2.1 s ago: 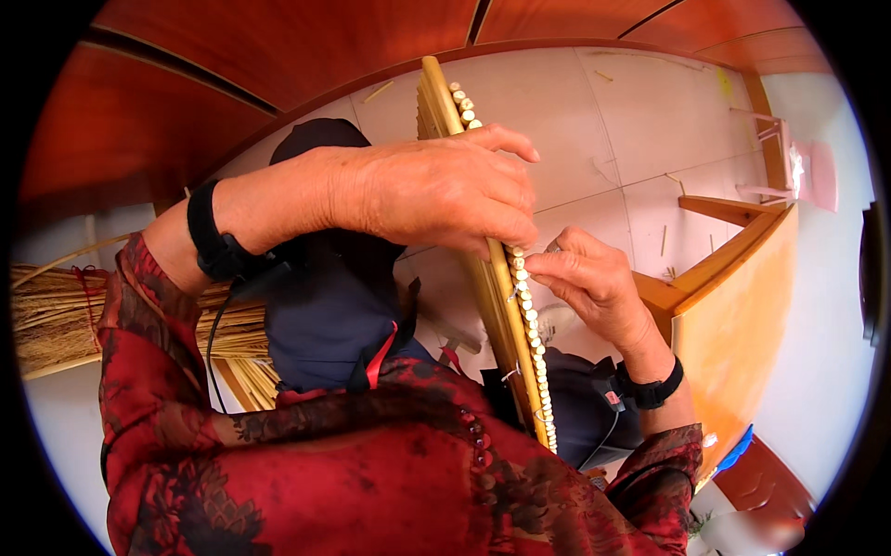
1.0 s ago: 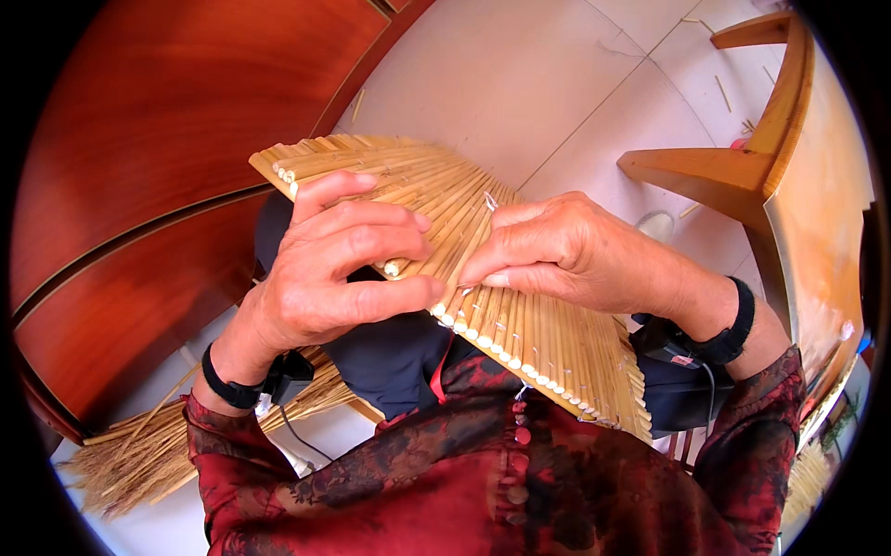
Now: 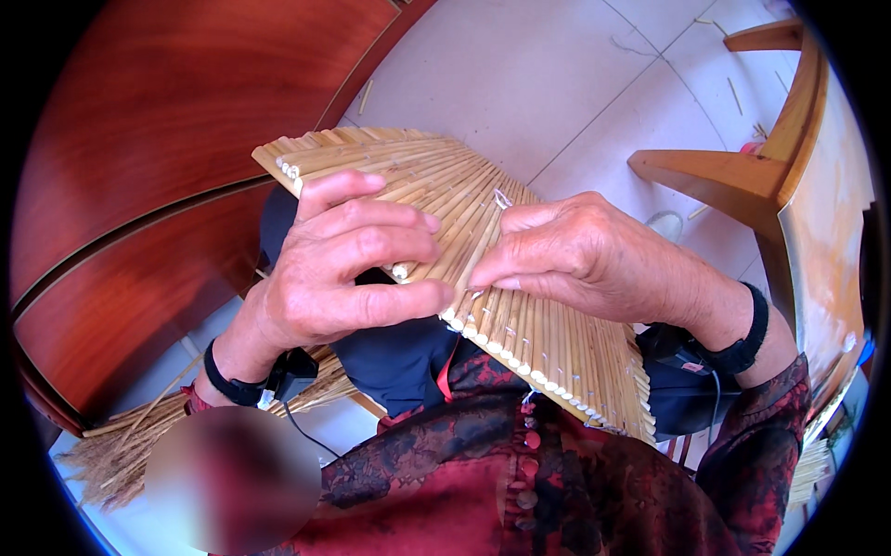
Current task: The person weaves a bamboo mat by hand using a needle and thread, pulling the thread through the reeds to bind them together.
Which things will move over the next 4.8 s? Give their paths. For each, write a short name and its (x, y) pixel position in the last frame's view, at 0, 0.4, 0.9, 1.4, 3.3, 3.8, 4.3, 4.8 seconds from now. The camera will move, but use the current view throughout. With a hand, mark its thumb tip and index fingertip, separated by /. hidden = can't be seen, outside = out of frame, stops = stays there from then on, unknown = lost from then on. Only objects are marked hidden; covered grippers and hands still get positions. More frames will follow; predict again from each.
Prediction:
woven reed mat: (471, 239) (460, 255) (440, 273) (435, 271) hidden (447, 269) (445, 271) (452, 269)
needle with white thread: (479, 292) (476, 286) (509, 263) (538, 242) (529, 258) (529, 261) (517, 274) (522, 266)
left hand: (415, 298)/(430, 297) (432, 288)/(439, 260) (434, 257)/(459, 232) (435, 251)/(461, 236) unknown
right hand: (501, 294)/(484, 287) (510, 282)/(492, 279) (558, 219)/(534, 212) (563, 220)/(531, 220) (551, 226)/(512, 229) (547, 231)/(510, 231) (529, 244)/(502, 243) (526, 245)/(516, 230)

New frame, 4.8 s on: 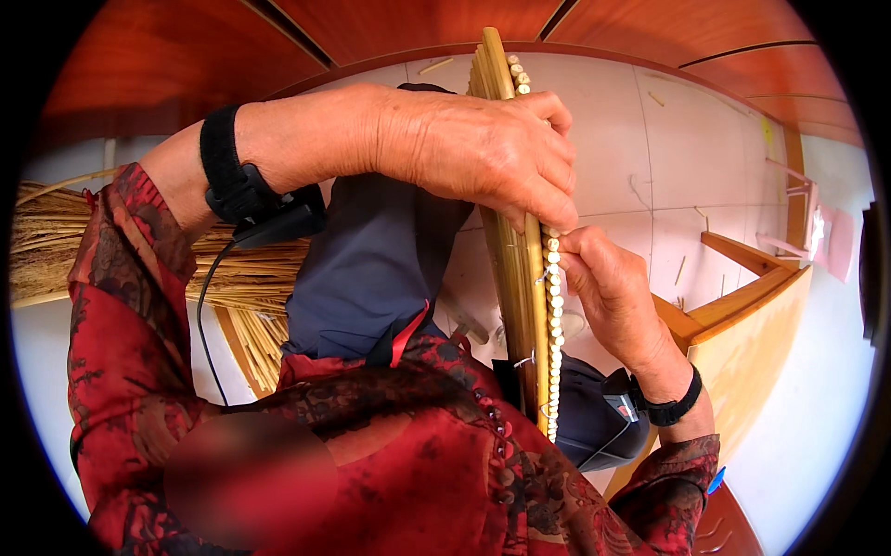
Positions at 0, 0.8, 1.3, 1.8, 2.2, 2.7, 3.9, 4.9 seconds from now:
woven reed mat: (521, 247) (522, 245) (532, 258) (576, 150) (621, 111) (605, 76) (574, 79) (605, 149)
needle with white thread: (543, 278) hidden hidden (645, 113) (687, 10) outside (733, 250) (613, 203)
left hand: (524, 223)/(557, 229) (519, 219)/(551, 225) (532, 217)/(561, 216) (578, 78)/(619, 54) outside outside (571, 1)/outside (582, 98)/(584, 71)
right hand: (554, 266)/(559, 252) (554, 257)/(556, 211) (593, 234)/(586, 204) (694, 314)/(747, 290) (811, 183)/(853, 175) (693, 11)/(710, 11) (762, 494)/(770, 486) (617, 220)/(606, 236)

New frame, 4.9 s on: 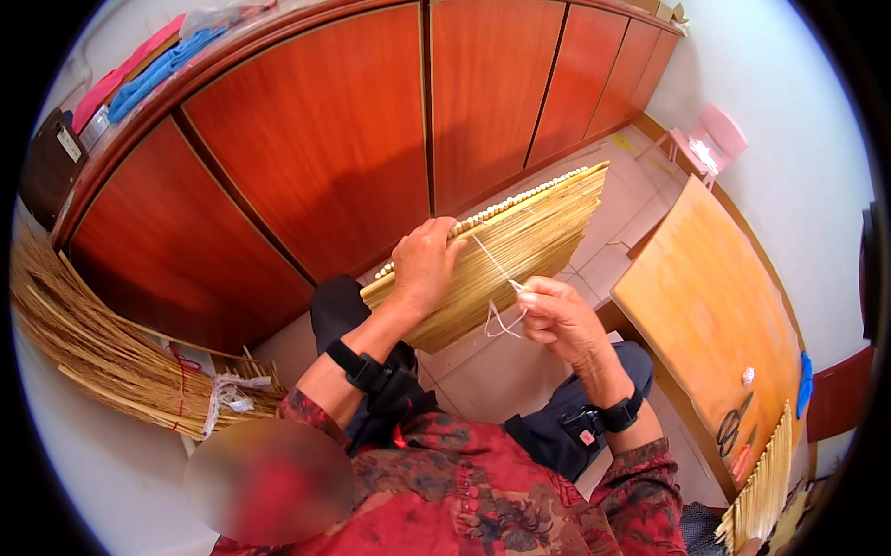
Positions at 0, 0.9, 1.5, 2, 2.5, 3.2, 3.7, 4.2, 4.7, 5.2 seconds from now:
woven reed mat: (494, 261) (504, 273) (500, 281) (500, 289) (499, 286) (499, 287) (526, 284) (535, 292) (535, 291) (528, 300)
needle with white thread: (510, 285) (474, 267) (499, 250) (467, 255) (497, 269) (542, 332) (510, 287) (516, 302) stops
left hand: (459, 240)/(450, 223) (462, 259)/(458, 247) (464, 267)/(461, 252) (451, 260)/(450, 250) (449, 263)/(460, 237) (451, 274)/(470, 256) (475, 301)/(479, 273) (490, 311)/(494, 278) (492, 313)/(497, 279) (500, 317)/(505, 279)
right hand: (520, 292)/(522, 307) (487, 260)/(471, 267) (499, 258)/(485, 257) (468, 251)/(454, 268) (513, 269)/(508, 278) (572, 331)/(556, 320) (527, 308)/(522, 298) (521, 297)/(513, 283) (528, 297)/(515, 281) (541, 296)/(519, 281)

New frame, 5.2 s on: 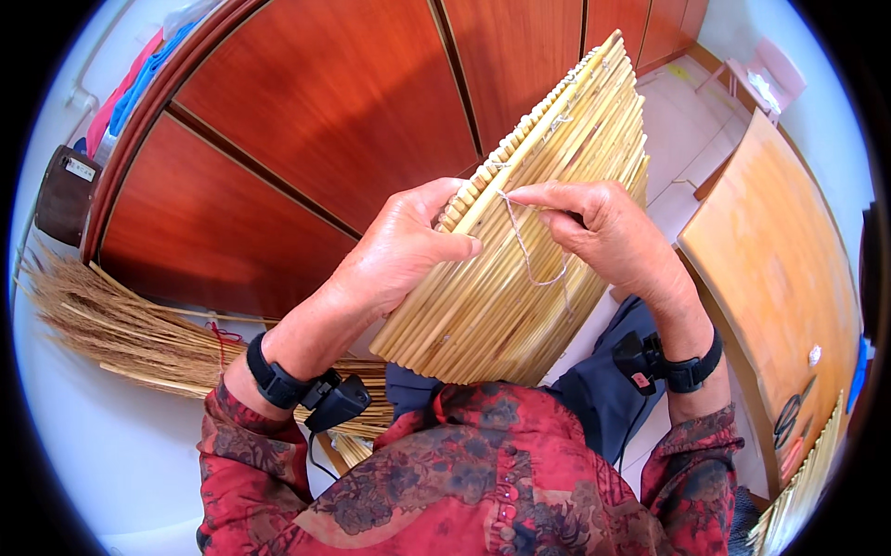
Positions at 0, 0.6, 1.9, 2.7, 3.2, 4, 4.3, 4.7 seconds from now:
woven reed mat: (529, 222) (526, 222) (559, 205) (567, 278) (567, 285) (608, 261) (615, 259) (616, 256)
needle with white thread: (518, 234) (520, 227) (542, 220) (574, 353) (578, 344) (585, 329) stops
left hand: (486, 249)/(497, 198) (490, 247)/(498, 199) (501, 261)/(518, 208) (520, 356)/(544, 311) (525, 384)/(554, 320) (534, 340)/(573, 290) stops
right hand: (548, 216)/(518, 199) (559, 213)/(520, 195) (575, 247)/(552, 227) (580, 357)/(573, 347) (602, 381)/(600, 375) (597, 343)/(590, 324) (591, 342)/(585, 325) (591, 335)/(585, 322)

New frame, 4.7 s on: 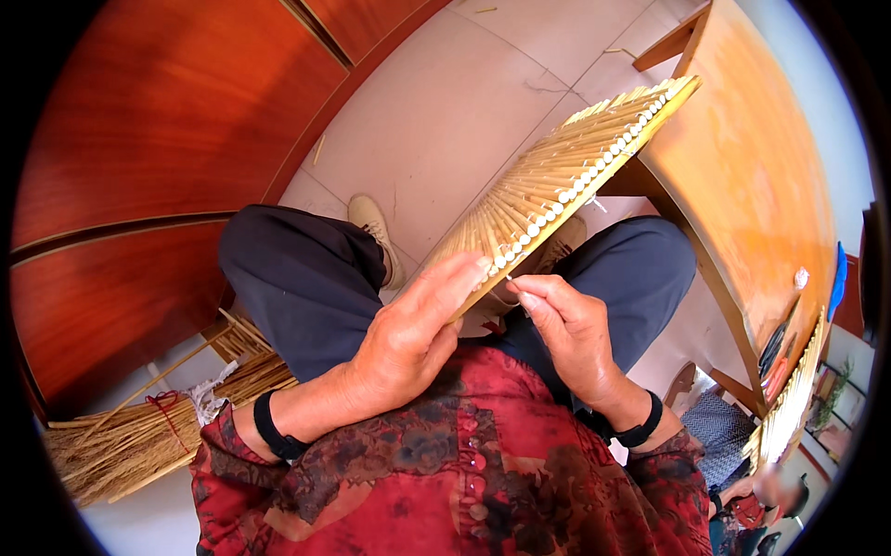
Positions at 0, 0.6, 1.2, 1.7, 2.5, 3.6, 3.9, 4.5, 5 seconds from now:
woven reed mat: (543, 188) (541, 189) (535, 187) (527, 183) (509, 201) (520, 218) (520, 213) (509, 207) (502, 209)
needle with white thread: (510, 282) (520, 288) (514, 287) (509, 283) (513, 297) (532, 306) (537, 308) (545, 297) (553, 284)
left hand: (442, 321)/(485, 263) (449, 317)/(485, 261) (447, 320)/(480, 269) (441, 317)/(473, 267) (453, 324)/(482, 278) (473, 360)/(502, 300) (468, 344)/(504, 285) (469, 333)/(515, 272) (476, 325)/(521, 266)
right hand: (525, 297)/(514, 280) (537, 303)/(525, 287) (532, 305)/(520, 288) (524, 300)/(512, 282) (519, 288)/(516, 291) (546, 303)/(537, 302) (543, 298)/(539, 302) (552, 280)/(542, 290) (555, 254)/(549, 271)

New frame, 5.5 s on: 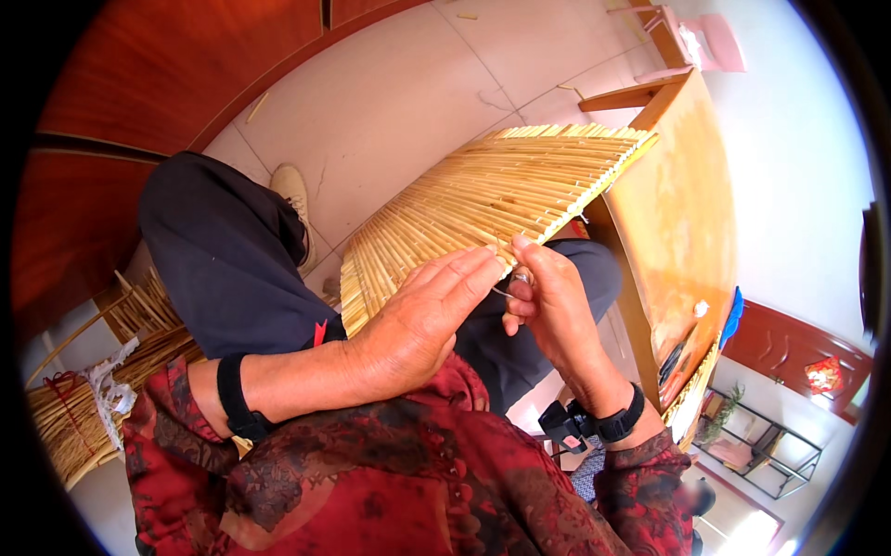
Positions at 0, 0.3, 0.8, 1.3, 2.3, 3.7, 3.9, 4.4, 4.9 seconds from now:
woven reed mat: (473, 208) (472, 205) (476, 206) (484, 203) (394, 192) (326, 238) (326, 233) (340, 230) (369, 251)
needle with white thread: (512, 282) (512, 277) (514, 276) (518, 269) hidden (347, 272) (348, 268) (363, 258) (509, 158)
left hand: (443, 310)/(498, 263) (446, 313)/(500, 258) (452, 312)/(503, 256) (456, 302)/(499, 248) (273, 219)/(354, 184) (314, 306)/(332, 290) (313, 301)/(332, 281) (320, 293)/(342, 274) (323, 272)/(340, 255)
right hand: (518, 234)/(510, 264) (517, 231)/(507, 257) (520, 230)/(509, 253) (523, 226)/(508, 245) (472, 202)/(478, 172) (352, 276)/(355, 285) (354, 271)/(361, 281) (368, 257)/(379, 268) (638, 122)/(612, 113)

